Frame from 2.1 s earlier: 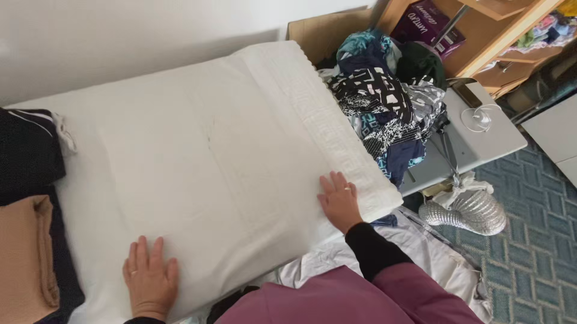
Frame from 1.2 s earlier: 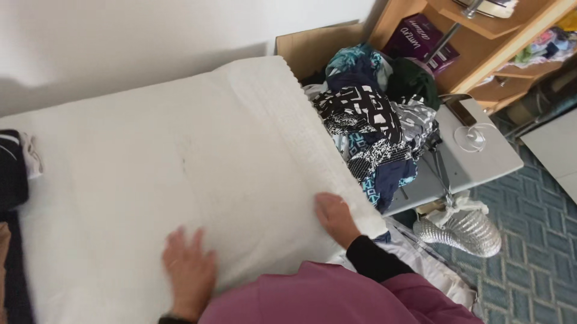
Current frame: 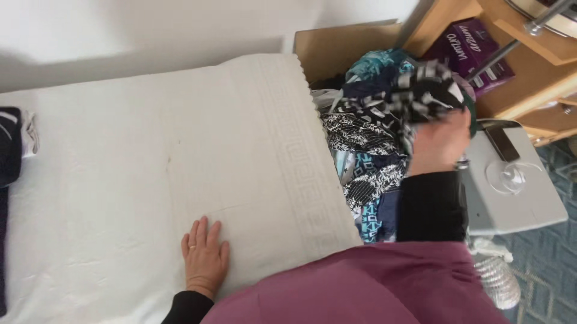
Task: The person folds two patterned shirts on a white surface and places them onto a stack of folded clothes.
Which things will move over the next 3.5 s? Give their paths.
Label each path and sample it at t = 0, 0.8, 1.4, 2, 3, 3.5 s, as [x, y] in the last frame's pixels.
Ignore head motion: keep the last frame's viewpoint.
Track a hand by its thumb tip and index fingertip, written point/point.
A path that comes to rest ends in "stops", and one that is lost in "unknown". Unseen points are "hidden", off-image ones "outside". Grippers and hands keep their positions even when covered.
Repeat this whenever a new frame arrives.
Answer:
black and white geometric patterned shirt: [419, 97] [254, 193] [163, 212] [190, 199] [141, 236] [137, 244]
left hand: [225, 243]/[217, 224] [168, 224]/[167, 218] outside [190, 267]/[172, 233] [77, 303]/[77, 277] [150, 233]/[159, 216]
right hand: [436, 121]/[444, 113] [261, 232]/[261, 219] [247, 158]/[249, 146] [212, 235]/[220, 239] [252, 208]/[238, 194] [184, 236]/[174, 221]

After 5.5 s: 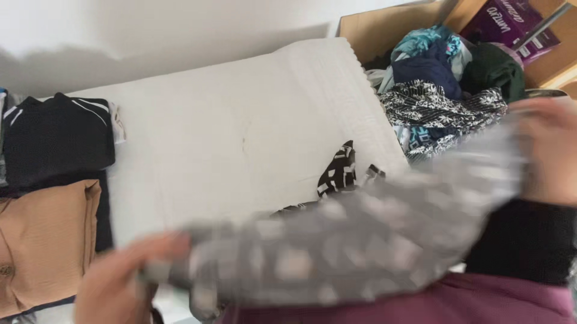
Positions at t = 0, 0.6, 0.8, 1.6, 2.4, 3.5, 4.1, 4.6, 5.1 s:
black and white geometric patterned shirt: [334, 243] [247, 158] [251, 158] [255, 165] [260, 172] [265, 172] [266, 160] [284, 149] [265, 175]
left hand: [178, 267]/[203, 240] [174, 174]/[156, 154] [201, 239]/[200, 227] [192, 278]/[180, 254] [186, 284]/[204, 253] [196, 233]/[178, 226] [193, 170]/[159, 158] [239, 155]/[242, 143] [297, 211]/[303, 200]
right hand: [490, 129]/[479, 119] [310, 143]/[306, 138] [331, 181]/[325, 171] [372, 150]/[371, 141] [351, 191]/[356, 180] [332, 153]/[332, 153] [320, 144]/[326, 128] [319, 129]/[317, 123] [233, 150]/[241, 141]

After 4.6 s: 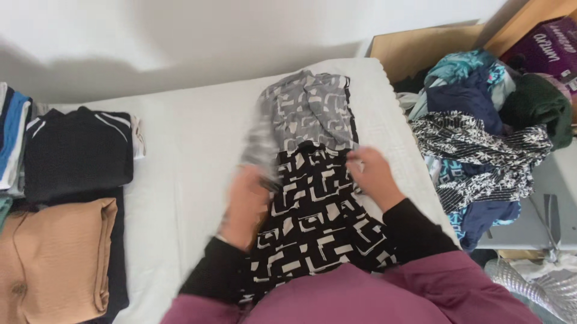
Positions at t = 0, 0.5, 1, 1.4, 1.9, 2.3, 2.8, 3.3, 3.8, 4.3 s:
black and white geometric patterned shirt: [307, 184] [285, 211] [289, 204] [314, 199] [312, 204] [278, 197] [258, 177] [258, 168] [264, 155] [273, 183]
left hand: [259, 189]/[263, 176] [317, 254]/[324, 243] [316, 257]/[327, 243] [317, 254]/[330, 239] [317, 253]/[328, 237] [219, 201]/[201, 170] [163, 193]/[132, 174] [140, 163]/[133, 142] [164, 162]/[149, 135] [201, 289]/[194, 263]
right hand: [345, 165]/[344, 158] [253, 180]/[261, 170] [305, 126]/[303, 131] [378, 138]/[374, 140] [377, 105]/[369, 90] [270, 78]/[261, 52] [364, 149]/[361, 142] [358, 106]/[363, 103] [365, 127]/[372, 115] [367, 270]/[373, 240]

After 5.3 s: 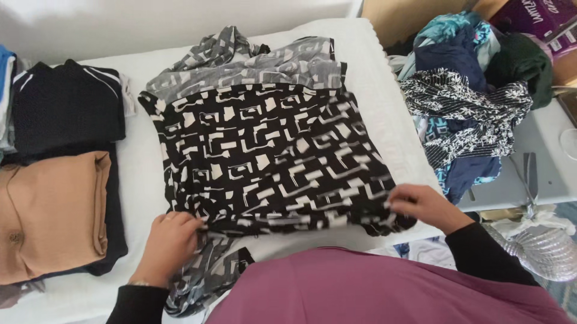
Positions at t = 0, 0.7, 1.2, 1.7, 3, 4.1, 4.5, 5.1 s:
black and white geometric patterned shirt: [261, 148] [253, 126] [254, 129] [255, 132] [252, 152] [255, 149] [253, 140] [250, 141]
left hand: [193, 233]/[203, 226] [180, 177]/[185, 173] [169, 185]/[172, 176] [179, 208]/[161, 212] [143, 311]/[151, 301] [152, 211]/[142, 199] [134, 180]/[149, 170] [142, 181]/[129, 181]
right hand: [391, 207]/[389, 205] [387, 117]/[374, 117] [362, 158]/[373, 155] [395, 141]/[396, 155] [400, 188]/[405, 188] [360, 196]/[353, 184] [359, 126]/[357, 128] [348, 99]/[354, 102]

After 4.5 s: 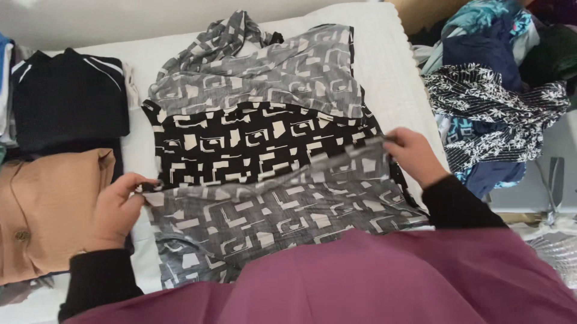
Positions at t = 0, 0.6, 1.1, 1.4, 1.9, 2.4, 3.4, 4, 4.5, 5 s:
black and white geometric patterned shirt: [266, 157] [263, 150] [262, 150] [262, 150] [262, 150] [262, 136] [258, 120] [269, 134] [270, 122] [263, 103]
left hand: [140, 196]/[155, 185] [150, 185]/[136, 184] [196, 194]/[206, 193] [201, 198]/[182, 180] [241, 241]/[227, 215] [169, 141]/[171, 135] [139, 127]/[143, 131] [167, 96]/[164, 91] [187, 74]/[173, 68] [179, 70]/[176, 68]
right hand: [385, 146]/[383, 148] [376, 107]/[383, 110] [368, 146]/[362, 143] [392, 183]/[396, 161] [401, 189]/[393, 184] [340, 107]/[345, 107] [369, 79]/[359, 73] [370, 65]/[362, 59] [363, 28]/[354, 20] [343, 32]/[334, 27]

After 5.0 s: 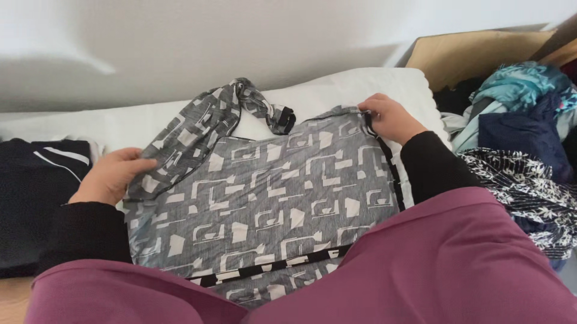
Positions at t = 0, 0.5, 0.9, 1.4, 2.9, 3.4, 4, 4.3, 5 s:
black and white geometric patterned shirt: [266, 212] [273, 225] [282, 223] [271, 245] [264, 280] [279, 286] [269, 282] [276, 251] [276, 248]
left hand: [157, 166]/[154, 162] [146, 169]/[143, 171] [146, 170]/[131, 164] [204, 263]/[194, 230] outside outside outside outside/[132, 315] outside
right hand: [368, 122]/[357, 113] [422, 112]/[414, 111] [406, 126]/[402, 108] [386, 236]/[384, 211] outside outside [470, 287]/[461, 284] [428, 233]/[431, 233] [380, 282]/[369, 265]

